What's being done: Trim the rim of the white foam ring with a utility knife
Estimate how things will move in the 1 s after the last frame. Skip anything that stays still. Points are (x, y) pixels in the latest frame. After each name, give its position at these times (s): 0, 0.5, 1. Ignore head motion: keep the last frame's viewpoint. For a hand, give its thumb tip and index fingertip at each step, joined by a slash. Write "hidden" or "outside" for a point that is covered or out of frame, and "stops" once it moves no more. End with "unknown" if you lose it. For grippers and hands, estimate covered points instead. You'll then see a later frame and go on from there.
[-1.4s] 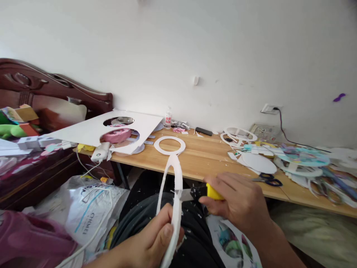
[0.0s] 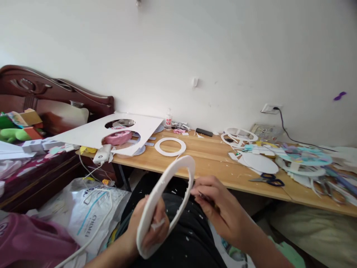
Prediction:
white foam ring: (166, 206) (163, 171) (162, 148)
yellow and black utility knife: (206, 198) (210, 182) (212, 173)
right hand: (203, 198)/(196, 190) (174, 199)/(154, 178) (206, 171)/(201, 163)

